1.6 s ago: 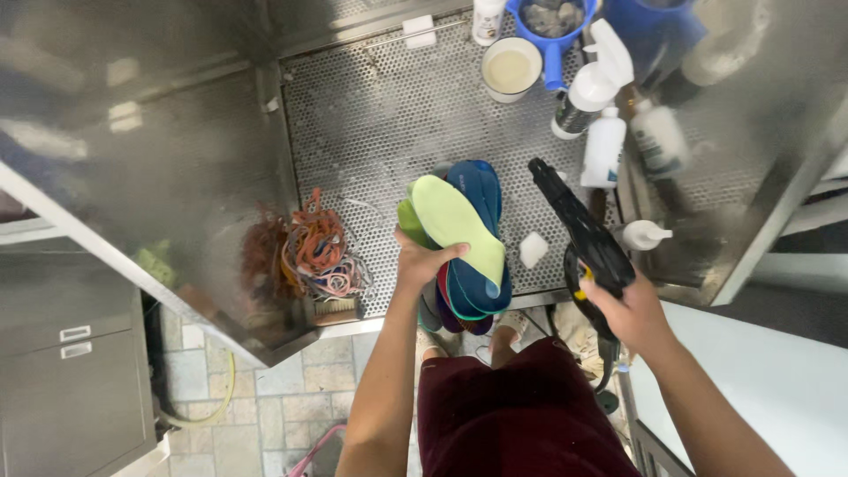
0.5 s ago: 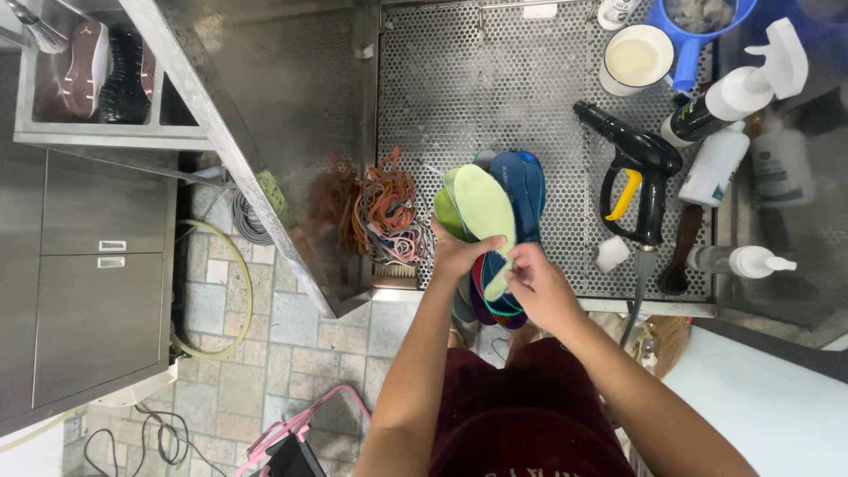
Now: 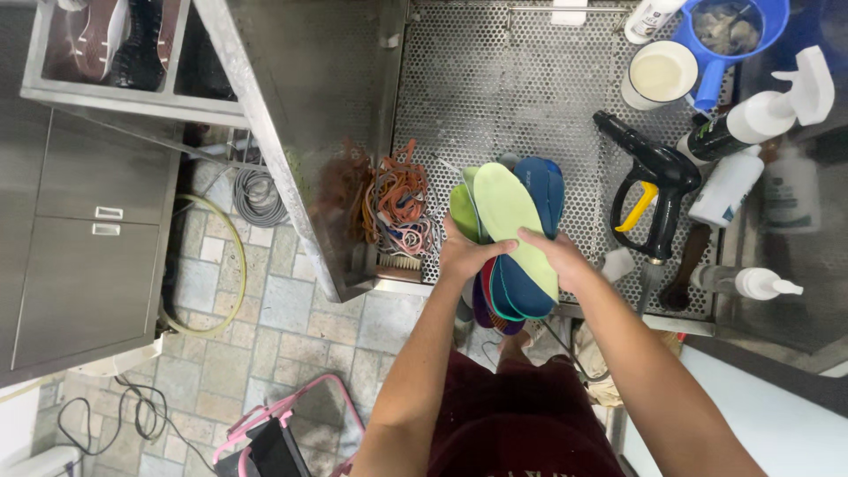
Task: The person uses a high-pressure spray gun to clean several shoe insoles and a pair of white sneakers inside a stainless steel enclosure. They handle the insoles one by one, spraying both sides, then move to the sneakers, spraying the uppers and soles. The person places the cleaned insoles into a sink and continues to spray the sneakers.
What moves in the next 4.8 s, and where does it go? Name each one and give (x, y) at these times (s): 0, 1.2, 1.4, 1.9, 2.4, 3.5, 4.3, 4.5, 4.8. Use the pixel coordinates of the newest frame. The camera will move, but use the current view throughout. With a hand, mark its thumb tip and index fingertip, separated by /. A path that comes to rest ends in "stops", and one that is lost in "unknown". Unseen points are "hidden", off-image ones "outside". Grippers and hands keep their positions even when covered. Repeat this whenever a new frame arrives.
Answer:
stack of colorful insoles: (509, 238) outside outside (20, 39) outside outside (295, 16) (305, 30) (289, 6)
blue sneaker with red-and-white sole: hidden (79, 73) (79, 73) (79, 73) (212, 47) outside outside outside (152, 19)
left hand: (514, 246)/(458, 215) (94, 329)/(63, 266) (83, 271)/(56, 228) (102, 100)/(123, 98) (282, 102)/(290, 101) (136, 72)/(149, 66) (136, 56)/(146, 56) (143, 59)/(138, 52) (180, 84)/(159, 78)
right hand: (525, 233)/(518, 236) (192, 307)/(197, 289) (170, 255)/(173, 251) (176, 115)/(185, 91) (134, 24)/(150, 5) (315, 45)/(352, 22) (346, 71)/(365, 42) (352, 64)/(371, 59) (348, 70)/(347, 35)

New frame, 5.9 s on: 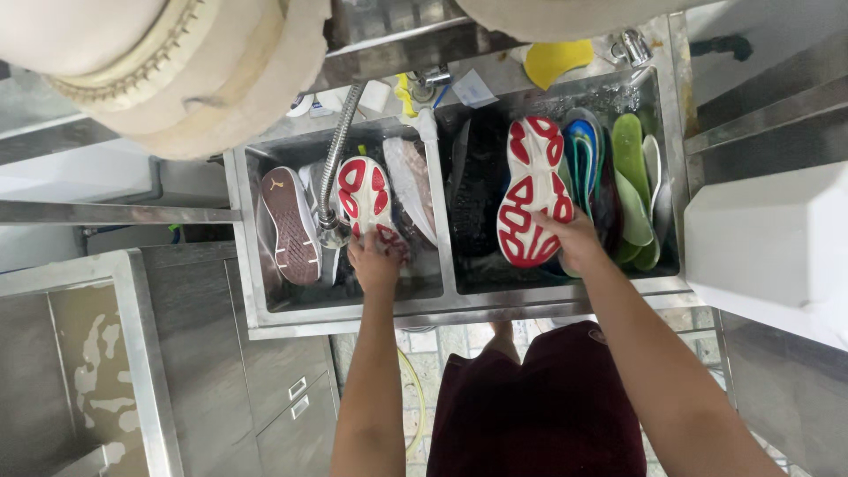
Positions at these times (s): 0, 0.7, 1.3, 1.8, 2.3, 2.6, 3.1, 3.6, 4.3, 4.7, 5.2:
stack of colorful insoles: (612, 192) (612, 192) (612, 192) (612, 192) (612, 192) (612, 192) (566, 196) (549, 184) (517, 183) (537, 217) (537, 217)
blue sneaker with red-and-white sole: (368, 205) (333, 196) stops
blue sneaker with red-and-white sole: (534, 192) (418, 275) (348, 271) (360, 267) (346, 272) (346, 268) (329, 268) stops
black shoe: (477, 186) (477, 186) (477, 186) (477, 186) (470, 208) (467, 215) (490, 212) (490, 212) (490, 212) (450, 202) (404, 173)
left hand: (394, 249)/(374, 230) (305, 257)/(315, 243) (333, 271)/(290, 248) (340, 284)/(304, 249) (369, 275)/(330, 242) (382, 259)/(345, 233) (457, 255)/(457, 226) (523, 240)/(519, 191) (505, 212)/(484, 180) (463, 228)/(447, 189) (500, 272)/(498, 258)
right hand: (534, 218)/(549, 199) (492, 289)/(473, 224) (378, 261)/(376, 230) (420, 240)/(422, 216) (462, 251)/(502, 201) (464, 253)/(481, 213) (522, 237)/(548, 199) (551, 246)/(566, 216) (522, 239)/(526, 217) (564, 326)/(572, 307) outside/(620, 468)

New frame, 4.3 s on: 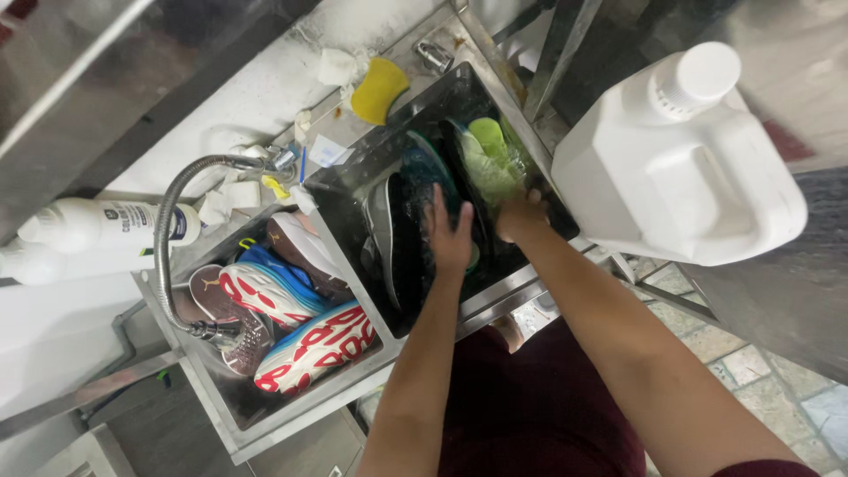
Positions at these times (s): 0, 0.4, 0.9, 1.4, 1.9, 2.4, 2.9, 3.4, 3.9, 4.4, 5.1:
stack of colorful insoles: (464, 179) (480, 203) stops
black shoe: (395, 241) (391, 225) (330, 202) stops
left hand: (469, 210)/(438, 190) (437, 243)/(405, 215) (466, 276)/(459, 264) outside outside outside outside outside outside outside outside/(829, 204)
right hand: (507, 224)/(503, 201) (558, 300)/(552, 279) (733, 432)/(733, 418) outside outside outside outside outside outside outside outside

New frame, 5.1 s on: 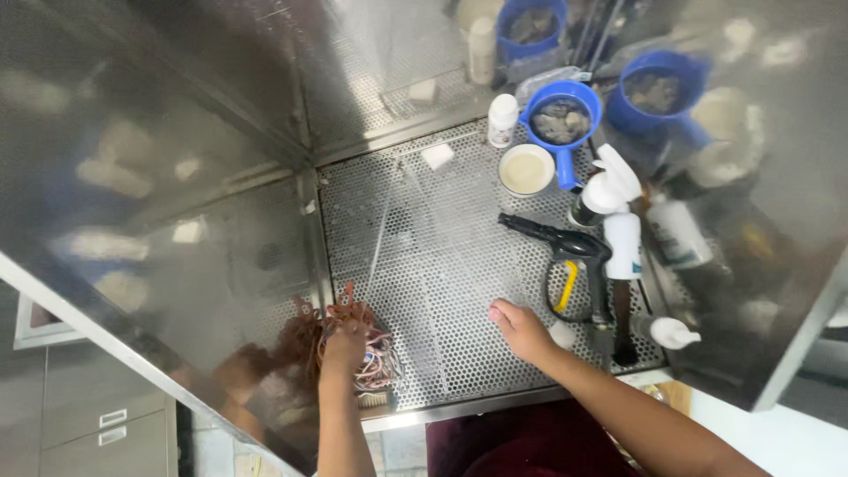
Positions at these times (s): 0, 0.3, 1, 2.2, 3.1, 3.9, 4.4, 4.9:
light gray shoelace: (382, 232) (364, 218) (442, 259) (434, 263) (405, 315) hidden hidden hidden
left hand: (363, 318)/(358, 321) (326, 291)/(326, 298) (467, 355)/(470, 354) (462, 360)/(459, 357) (411, 406)/(404, 376) (357, 368)/(345, 341) outside outside
right hand: (491, 311)/(491, 311) (499, 360)/(499, 360) (509, 388)/(507, 366) (475, 380)/(474, 370) (436, 326)/(430, 324) (447, 368)/(442, 321) (528, 358)/(528, 329) (532, 344)/(533, 319)

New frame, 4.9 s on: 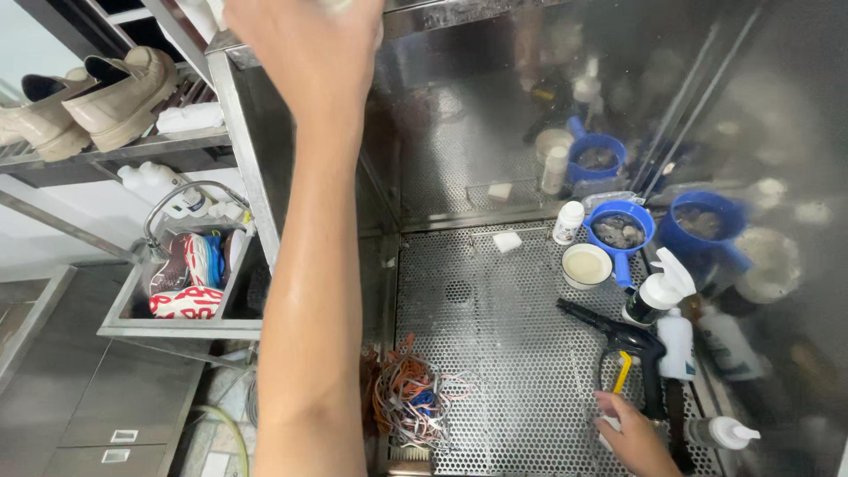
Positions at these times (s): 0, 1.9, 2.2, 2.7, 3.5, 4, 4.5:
black spray gun with yellow trigger: (627, 339) (627, 339) (627, 339) (627, 339) (636, 349) (696, 412) (688, 465)
white sneaker: (331, 7) (525, 363) (525, 363) (525, 359) (532, 359) (536, 344) (529, 311)
white sneaker: hidden hidden (212, 37) (353, 309) (454, 310) stops
left hand: (367, 1)/outside outside (249, 38)/(243, 47) (389, 403)/(341, 377) (467, 356)/(422, 344) (564, 377)/(547, 369) (523, 326)/(527, 337)
right hand: (597, 422)/(599, 396) (550, 408)/(572, 399) (535, 419)/(565, 387) (528, 421)/(535, 397) (644, 395)/(662, 381) (713, 455)/(673, 444) outside

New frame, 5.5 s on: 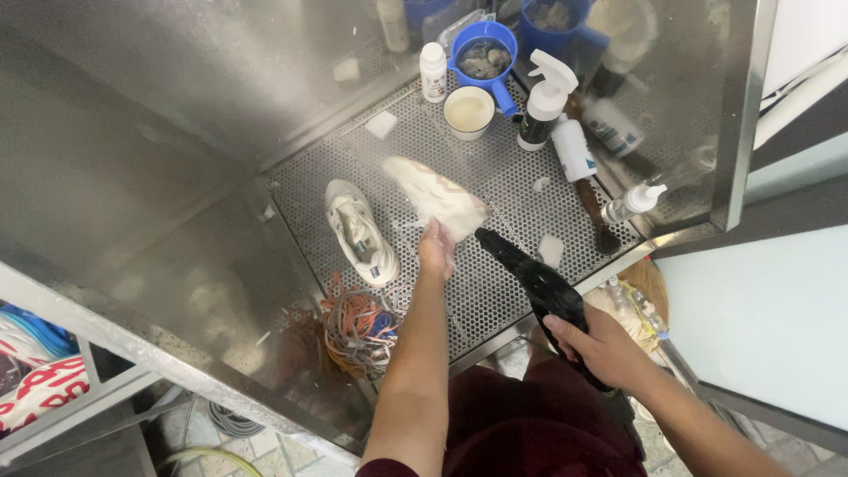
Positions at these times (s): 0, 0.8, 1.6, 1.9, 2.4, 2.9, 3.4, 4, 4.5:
black spray gun with yellow trigger: (547, 289) (516, 250) (590, 276) (606, 266) (605, 241) (605, 235) (598, 240) (603, 243) (626, 226)
white sneaker: (437, 199) (430, 195) (444, 196) (453, 201) (453, 203) (453, 205) stops
left hand: (432, 216)/(442, 210) (448, 226)/(439, 206) (448, 227)/(436, 214) (456, 221)/(448, 200) (459, 226)/(454, 202) (459, 230)/(456, 206) (458, 231)/(452, 205) (485, 247)/(462, 221) (462, 240)/(460, 224)
right hand: (550, 318)/(564, 339) (518, 277)/(541, 302) (596, 306)/(592, 314) (606, 297)/(611, 313) (602, 275)/(612, 295) (601, 268)/(612, 293) (600, 275)/(614, 298) (600, 269)/(600, 287) (621, 258)/(633, 279)

